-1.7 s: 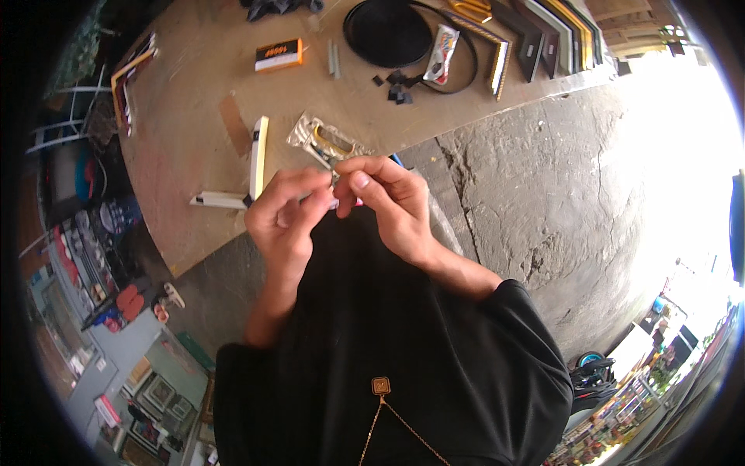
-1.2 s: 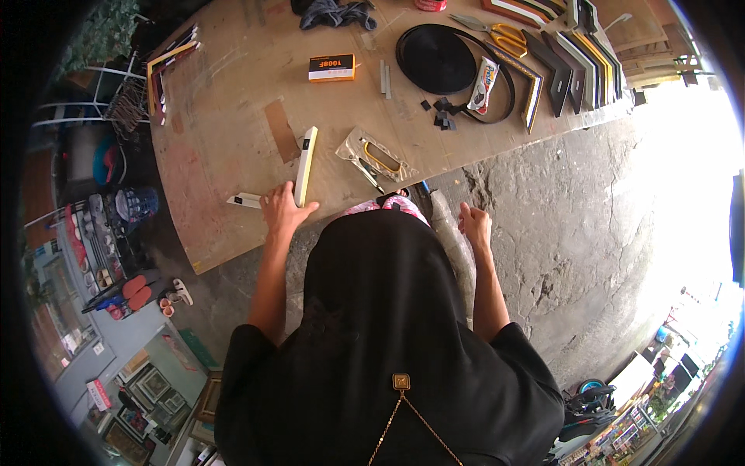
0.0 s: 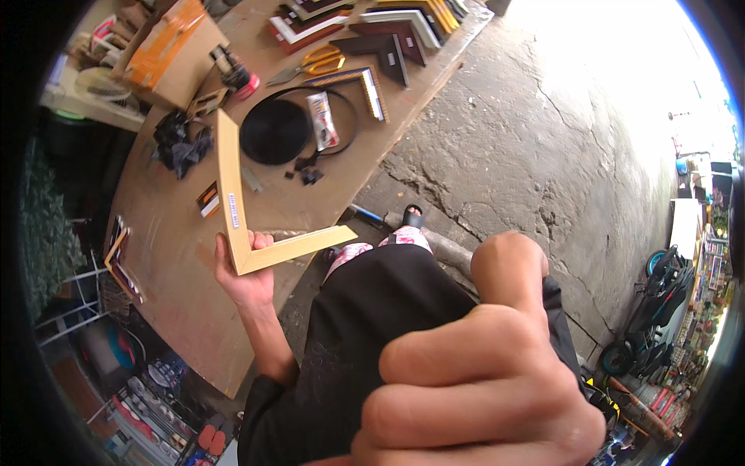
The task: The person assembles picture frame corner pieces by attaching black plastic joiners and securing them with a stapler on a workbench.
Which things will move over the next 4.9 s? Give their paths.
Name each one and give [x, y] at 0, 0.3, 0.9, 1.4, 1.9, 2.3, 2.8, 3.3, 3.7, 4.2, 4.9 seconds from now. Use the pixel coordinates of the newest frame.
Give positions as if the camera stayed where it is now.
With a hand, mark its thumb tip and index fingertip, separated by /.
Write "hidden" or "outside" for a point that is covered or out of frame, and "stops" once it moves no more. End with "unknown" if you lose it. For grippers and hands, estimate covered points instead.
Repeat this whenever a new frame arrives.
light gold frame corner: [244, 259] [426, 167] [523, 51] outside outside outside outside outside outside outside hidden
left hand: [215, 237]/[243, 228] [419, 161]/[408, 156] outside/[561, 10] outside unknown
right hand: [359, 444]/[345, 435] [471, 176]/[456, 131] [520, 84]/[524, 72] outside outside outside outside outside outside [392, 45]/[390, 44] [260, 266]/[258, 264]

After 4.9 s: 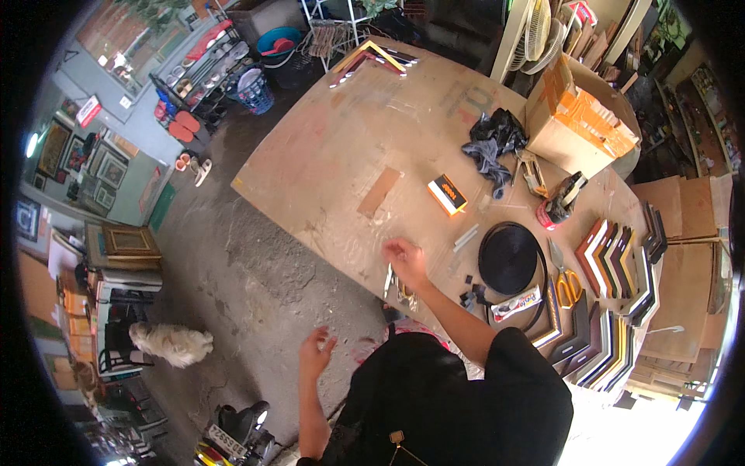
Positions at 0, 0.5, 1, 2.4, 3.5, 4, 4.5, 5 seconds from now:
bunch of thin frame corners: [370, 54] [370, 54] [372, 60] [353, 198] [370, 206] [371, 206] [369, 205] [362, 205]
thin white-backed frame corner: hidden hidden hidden hidden [407, 235] [406, 238] [385, 227] [373, 227]
left hand: [335, 339]/[325, 327] [337, 109]/[320, 87] [367, 79]/[360, 57] [332, 212]/[348, 224] [337, 217]/[344, 205] [328, 201]/[342, 186] [340, 229]/[353, 197] [331, 226]/[347, 192]
right hand: [385, 252]/[386, 248] [379, 178]/[394, 170] [381, 184]/[396, 177] [364, 204]/[386, 195] [409, 224]/[419, 226] [407, 230]/[417, 225] [380, 224]/[396, 220] [368, 221]/[382, 217]

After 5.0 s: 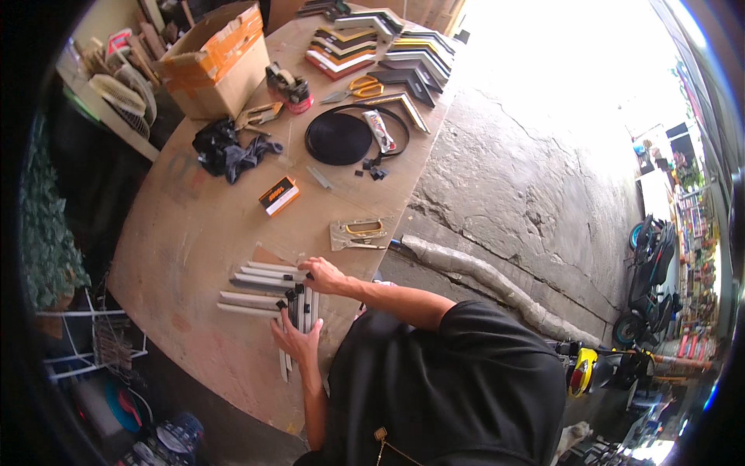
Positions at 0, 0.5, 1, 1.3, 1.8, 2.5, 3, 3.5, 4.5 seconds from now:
left hand: [318, 322]/[281, 309] [287, 274]/[256, 265] [615, 174]/[634, 123] [587, 151]/[593, 104] [585, 184]/[589, 118] [293, 358]/[269, 345] [344, 314]/[328, 304] [375, 167]/[367, 163] [376, 188]/[371, 186]
right hand: [308, 283]/[301, 269] [359, 278]/[353, 267] [437, 206]/[435, 200] [443, 206]/[440, 202] [430, 201]/[427, 196] [382, 182]/[381, 174] [396, 158]/[394, 151] [391, 150]/[381, 146] [381, 179]/[373, 172]

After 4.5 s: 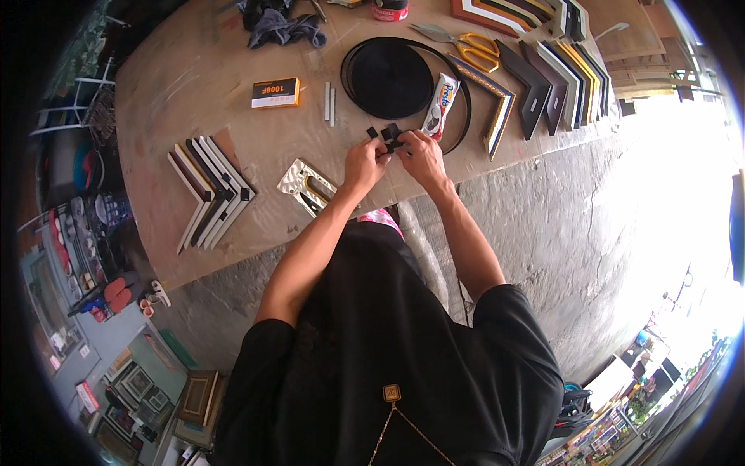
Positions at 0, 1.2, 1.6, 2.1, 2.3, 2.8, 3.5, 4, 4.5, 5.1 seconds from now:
thin white-backed frame corner: [247, 193] [247, 193] [247, 193] [257, 195] [269, 205] [259, 204] stops
metal staple gun: [307, 186] [307, 186] [307, 186] [307, 186] [307, 186] [307, 186] [307, 186] [307, 186] [325, 190] [327, 169]
small black square piece: hidden [269, 210] [256, 233] [241, 257] [246, 263] [247, 244] [249, 209] [228, 153] [235, 152] [239, 154]
small black square piece: hidden [270, 207] [273, 207] [259, 191] [258, 199] [256, 220] [253, 203] [269, 140] stops
left hand: [387, 157]/[383, 150] [270, 215]/[268, 209] [255, 234]/[253, 230] [243, 260]/[238, 258] [247, 267]/[243, 265] [246, 258]/[239, 255] [256, 208]/[251, 196] [230, 157]/[225, 147] [237, 160]/[236, 154] [241, 161]/[237, 156]
right hand: [400, 153]/[399, 139] [282, 207]/[279, 200] [282, 210]/[285, 206] [269, 199]/[270, 188] [280, 208]/[280, 198] [272, 224]/[268, 214] [262, 208]/[263, 203] [286, 143]/[281, 131] [334, 219]/[321, 189] [343, 186]/[337, 162]

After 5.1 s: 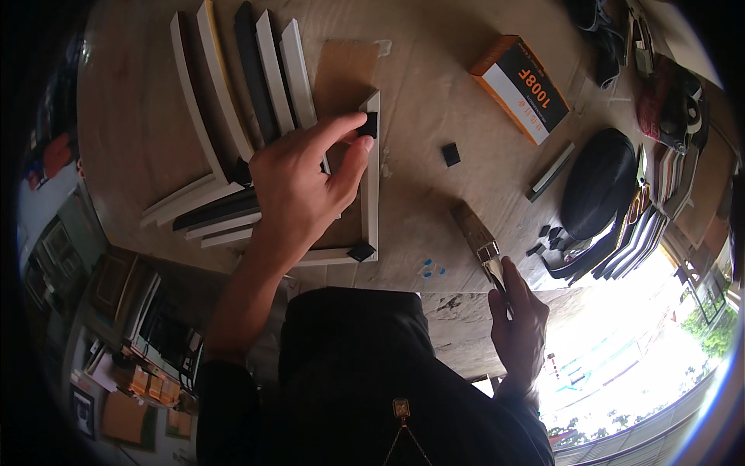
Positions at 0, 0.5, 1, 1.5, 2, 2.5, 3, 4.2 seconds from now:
thin white-backed frame corner: [364, 250] [364, 250] [364, 250] [364, 250] [364, 250] [364, 250] [402, 232] [447, 127]
metal staple gun: [481, 242] [482, 223] [428, 164] [430, 152] [429, 151] [476, 241] [511, 233] [510, 235]
left hand: [363, 139]/[359, 120] [370, 140]/[367, 118] [374, 139]/[369, 122] [381, 143]/[373, 122] [379, 143]/[374, 125] [376, 160]/[369, 130] [337, 260]/[337, 246] [343, 237]/[337, 204]
right hand: [496, 293]/[508, 259] [488, 263]/[500, 228] [494, 179]/[478, 152] [497, 166]/[479, 142] [489, 170]/[469, 140] [500, 282]/[510, 248] [511, 270]/[522, 252] [506, 268]/[523, 253]

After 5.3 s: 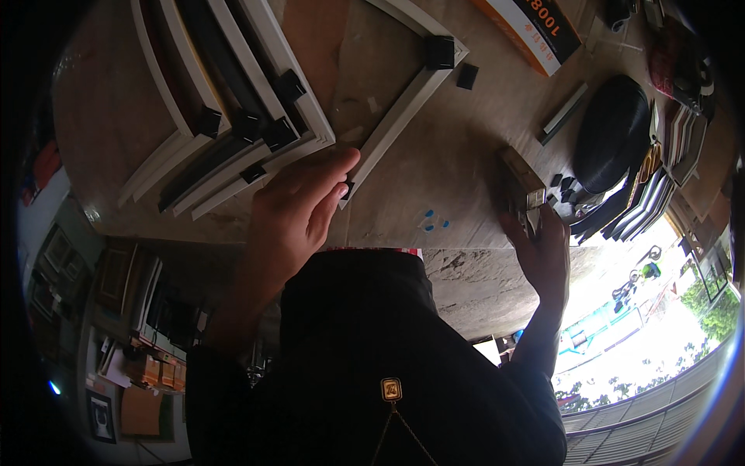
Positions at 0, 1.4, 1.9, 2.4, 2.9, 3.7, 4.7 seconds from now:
thin white-backed frame corner: [441, 52] [441, 52] [441, 52] [441, 52] [441, 52] outside outside
metal staple gun: [523, 184] [377, 232] [376, 229] [433, 226] [493, 198] [488, 199] [499, 199]
small black square piece: [347, 189] hidden hidden [353, 192] [361, 161] stops
left hand: [343, 184]/[354, 150] [343, 188]/[355, 152] [343, 188]/[359, 150] [346, 183]/[354, 142] [370, 91]/[378, 49] outside [361, 132]/[359, 121]
right hand: [504, 214]/[521, 193] [412, 254]/[408, 226] [406, 239]/[407, 223] [436, 255]/[452, 224] [480, 218]/[498, 215] [479, 217]/[498, 213] [481, 217]/[502, 219]

